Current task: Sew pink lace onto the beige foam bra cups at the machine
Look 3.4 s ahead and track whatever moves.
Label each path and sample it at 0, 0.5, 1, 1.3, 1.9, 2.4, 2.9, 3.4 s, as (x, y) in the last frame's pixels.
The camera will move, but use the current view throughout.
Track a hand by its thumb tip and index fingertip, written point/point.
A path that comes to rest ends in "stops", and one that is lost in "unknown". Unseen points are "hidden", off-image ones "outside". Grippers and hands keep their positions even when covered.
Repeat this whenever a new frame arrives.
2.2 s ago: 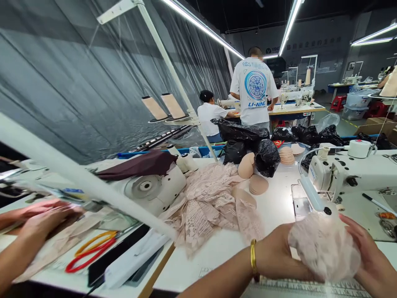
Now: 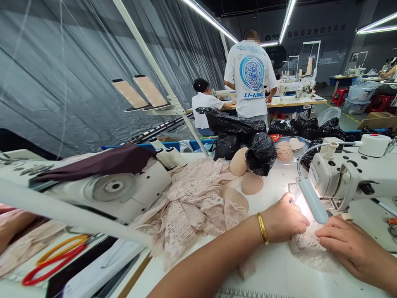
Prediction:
lace-covered beige foam bra cup: (309, 232) (313, 225) (315, 224) (310, 226) (311, 224) stops
right hand: (329, 246)/(319, 249) (335, 221)/(322, 217) (337, 221)/(325, 214) (323, 238)/(309, 222) (332, 225)/(314, 215) (331, 223)/(312, 210) (332, 223)/(315, 213) (333, 219)/(323, 214)

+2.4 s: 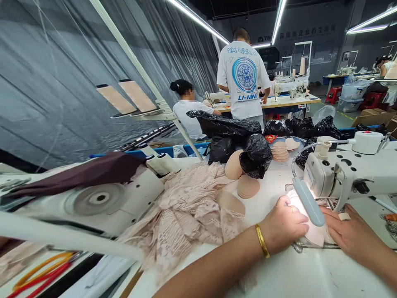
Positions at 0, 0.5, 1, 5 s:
lace-covered beige foam bra cup: (311, 225) (311, 225) (312, 227) (296, 192)
left hand: (298, 225)/(299, 230) (299, 224)/(298, 229) (300, 223)/(299, 229) (257, 271)/(265, 241)
right hand: (329, 222)/(311, 211) (330, 223)/(313, 214) (331, 219)/(322, 214) (333, 289)/(328, 286)

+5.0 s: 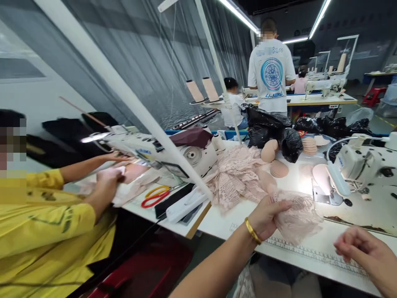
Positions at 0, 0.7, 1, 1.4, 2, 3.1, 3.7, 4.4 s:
beige foam bra cup: (279, 169) (279, 169) (281, 168) (286, 174) (331, 241) (328, 245) (323, 199) (323, 198)
pink lace piece: (297, 216) (315, 237) (313, 236) (315, 236) (318, 245) (323, 244) (313, 196) (313, 196)
left hand: (295, 205)/(296, 198) (287, 182)/(283, 178) (288, 171)/(286, 166) (281, 168)/(278, 170) (309, 225)/(308, 218) (336, 244)/(334, 226) (319, 209)/(315, 211) (320, 207)/(313, 213)
right hand: (343, 241)/(339, 242) (333, 211)/(331, 226) (338, 208)/(327, 216) (348, 208)/(329, 217) (345, 222)/(336, 225) (345, 231)/(335, 226) (340, 212)/(324, 208) (339, 215)/(328, 212)

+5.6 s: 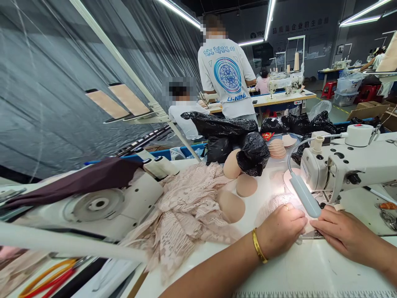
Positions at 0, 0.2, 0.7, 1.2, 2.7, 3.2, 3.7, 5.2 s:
beige foam bra cup: (301, 218) (302, 217) (304, 220) (304, 217) (313, 285) (315, 260) (316, 258) (316, 238)
pink lace piece: (292, 210) (292, 209) (299, 217) (300, 215) (308, 289) (309, 264) (310, 261) (321, 248)
left hand: (305, 228)/(300, 232) (304, 225)/(300, 228) (303, 217)/(303, 217) (299, 207)/(298, 207) (308, 287)/(306, 242) (294, 250)/(297, 232) (304, 250)/(309, 238) (313, 253)/(314, 258)
right hand: (324, 228)/(312, 228) (320, 226)/(312, 228) (319, 219)/(316, 223) (322, 217)/(322, 225) unknown

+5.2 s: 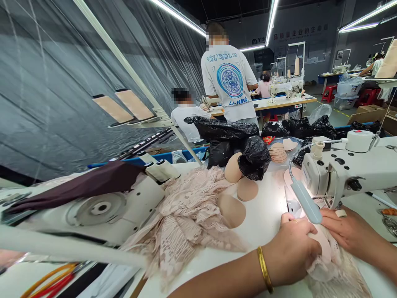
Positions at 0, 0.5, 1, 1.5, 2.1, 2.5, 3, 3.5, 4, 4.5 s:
beige foam bra cup: (318, 244) (312, 234) (310, 230) (309, 226) (305, 221) (310, 223) (312, 225) stops
pink lace piece: (324, 255) (318, 248) (314, 241) (313, 234) (303, 217) (307, 220) (310, 223) (310, 224) stops
left hand: (315, 260)/(317, 265) (299, 235)/(298, 239) (296, 230)/(304, 232) (292, 222)/(305, 220) (311, 246)/(298, 222) (297, 247)/(299, 235) (292, 221)/(302, 227) (292, 219)/(297, 226) (293, 218)/(295, 225) (293, 219)/(301, 224)
right hand: (328, 225)/(318, 229) (329, 224)/(324, 236) (332, 224)/(321, 226) (332, 216)/(325, 214) (323, 227)/(317, 233) (337, 224)/(336, 230) (324, 222)/(315, 219) (327, 220)/(318, 216) (329, 215)/(323, 209) (330, 217)/(324, 210)

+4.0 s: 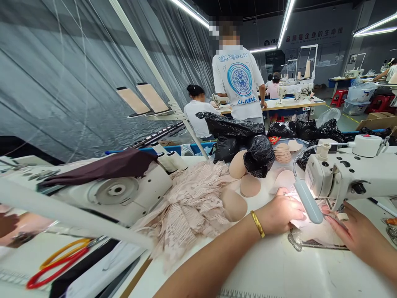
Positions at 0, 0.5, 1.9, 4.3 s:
beige foam bra cup: (313, 227) (313, 227) (310, 224) outside
pink lace piece: (311, 227) (311, 228) (309, 228) outside
left hand: (292, 219)/(294, 225) (292, 219)/(300, 225) (302, 216)/(300, 218) outside
right hand: (330, 219)/(324, 212) (331, 220)/(325, 214) (323, 227)/(313, 221) outside

